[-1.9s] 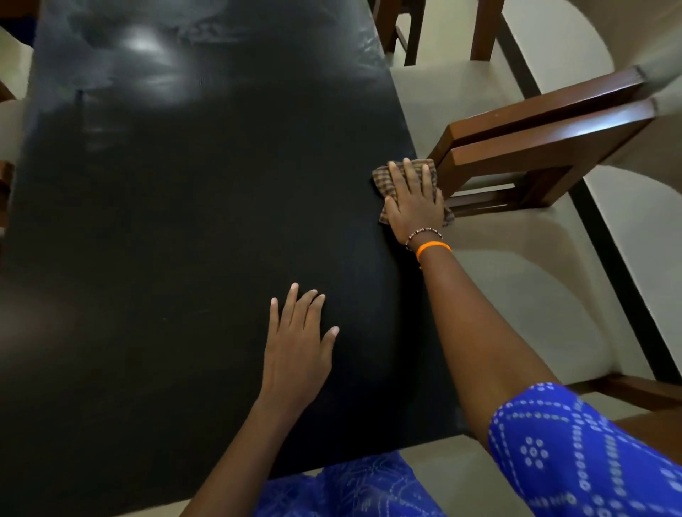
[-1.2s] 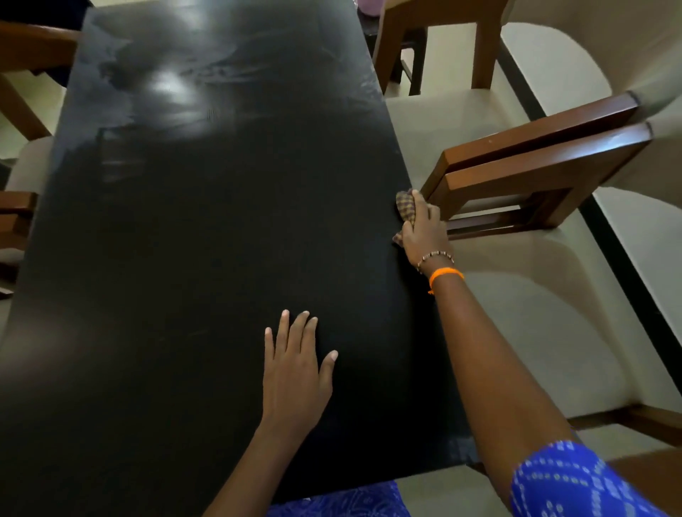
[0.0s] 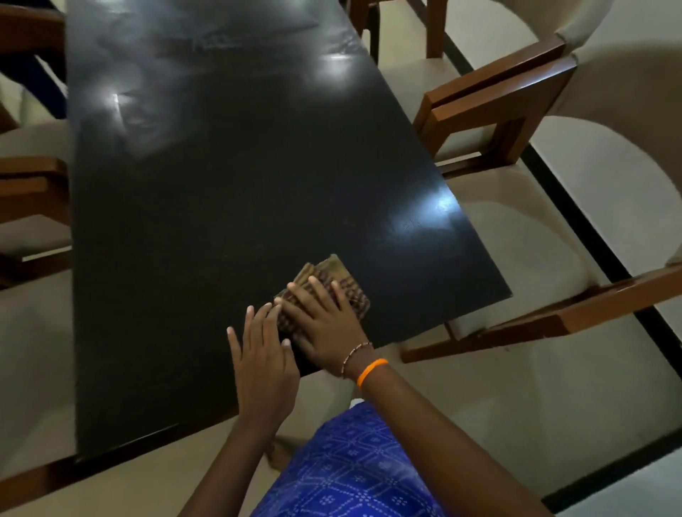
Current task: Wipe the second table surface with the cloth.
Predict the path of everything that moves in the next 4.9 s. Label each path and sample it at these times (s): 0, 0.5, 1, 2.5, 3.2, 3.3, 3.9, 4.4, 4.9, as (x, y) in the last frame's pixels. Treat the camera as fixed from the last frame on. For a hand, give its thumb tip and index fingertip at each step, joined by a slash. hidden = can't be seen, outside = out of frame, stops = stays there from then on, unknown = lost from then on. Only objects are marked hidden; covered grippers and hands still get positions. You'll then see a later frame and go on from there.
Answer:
brown checkered cloth: (324, 294) (398, 230) (237, 251) (142, 391) (156, 398) (198, 382) (233, 360) (89, 421) (280, 352)
left hand: (282, 339)/(277, 307) (260, 359)/(242, 330) (176, 401)/(138, 381) (82, 467)/(85, 450) (132, 480)/(144, 457) (157, 469)/(168, 444) (196, 468)/(206, 445) outside/(112, 498) (215, 451)/(222, 424)
right hand: (294, 333)/(281, 298) (366, 234)/(376, 200) (204, 271)/(205, 231) (116, 442)/(101, 389) (168, 432)/(120, 425) (210, 410)/(165, 405) (227, 411)/(201, 382) (90, 459)/(51, 457) (294, 374)/(249, 370)

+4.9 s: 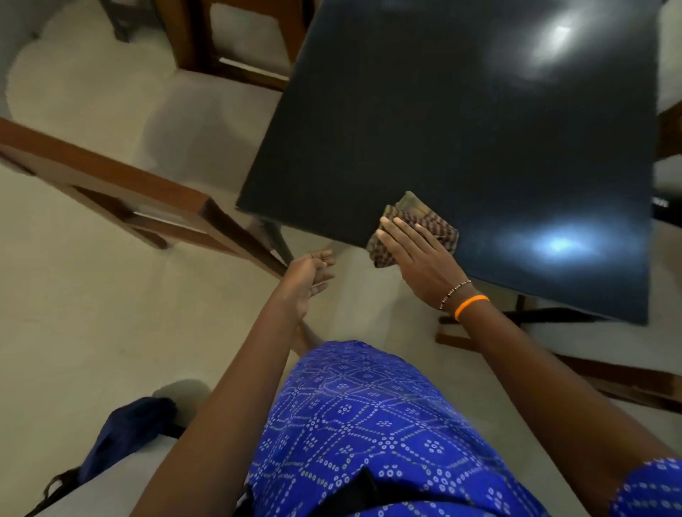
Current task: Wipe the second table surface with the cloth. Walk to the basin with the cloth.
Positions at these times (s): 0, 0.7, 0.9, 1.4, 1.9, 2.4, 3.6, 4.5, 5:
brown checkered cloth: (412, 231) (589, 288) (506, 263) (441, 240) (536, 267) (378, 221) (546, 297) (676, 346) outside
left hand: (322, 268)/(334, 254) (442, 318)/(452, 299) (431, 316)/(430, 294) (388, 307)/(383, 285) (380, 274)/(387, 255) (361, 292)/(369, 272) (503, 281)/(535, 262) (584, 288)/(613, 281) outside
right hand: (409, 257)/(382, 228) (568, 307)/(551, 274) (490, 279)/(472, 247) (439, 262)/(409, 237) (509, 287)/(503, 254) (367, 241)/(342, 213) (543, 300)/(559, 304) outside outside

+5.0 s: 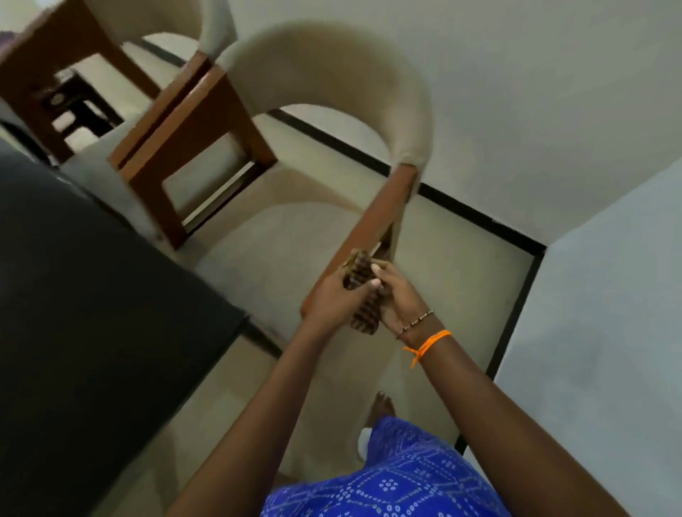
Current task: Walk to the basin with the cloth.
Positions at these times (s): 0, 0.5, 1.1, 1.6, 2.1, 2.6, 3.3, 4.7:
brown checkered cloth: (363, 290) (461, 196) (472, 77) (431, 36) (322, 1) outside outside outside
left hand: (375, 282)/(371, 283) (479, 178)/(475, 175) (473, 65)/(474, 60) (428, 25)/(426, 23) outside outside outside outside
right hand: (370, 267)/(361, 261) (482, 190)/(459, 202) (479, 69)/(465, 71) (431, 40)/(429, 33) outside outside outside outside

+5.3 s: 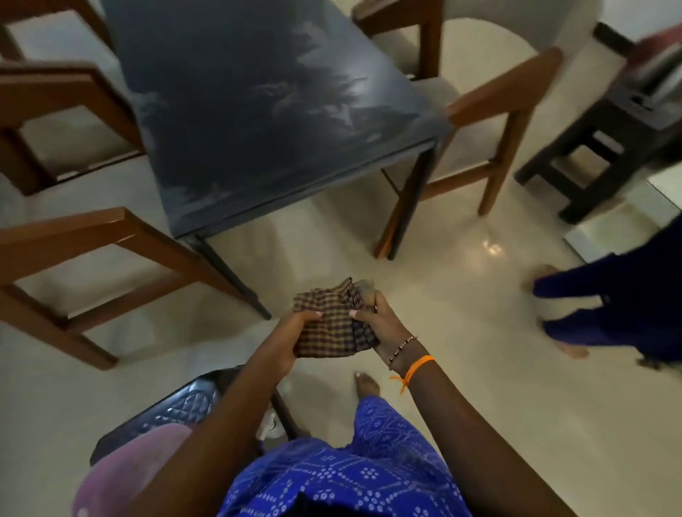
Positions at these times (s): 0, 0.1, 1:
brown checkered cloth: (334, 319) (325, 308) (140, 494)
left hand: (323, 316)/(320, 312) (310, 303)/(304, 302) (139, 516)/(125, 512)
right hand: (347, 315)/(350, 297) (337, 302)/(338, 283) (148, 466)/(125, 462)

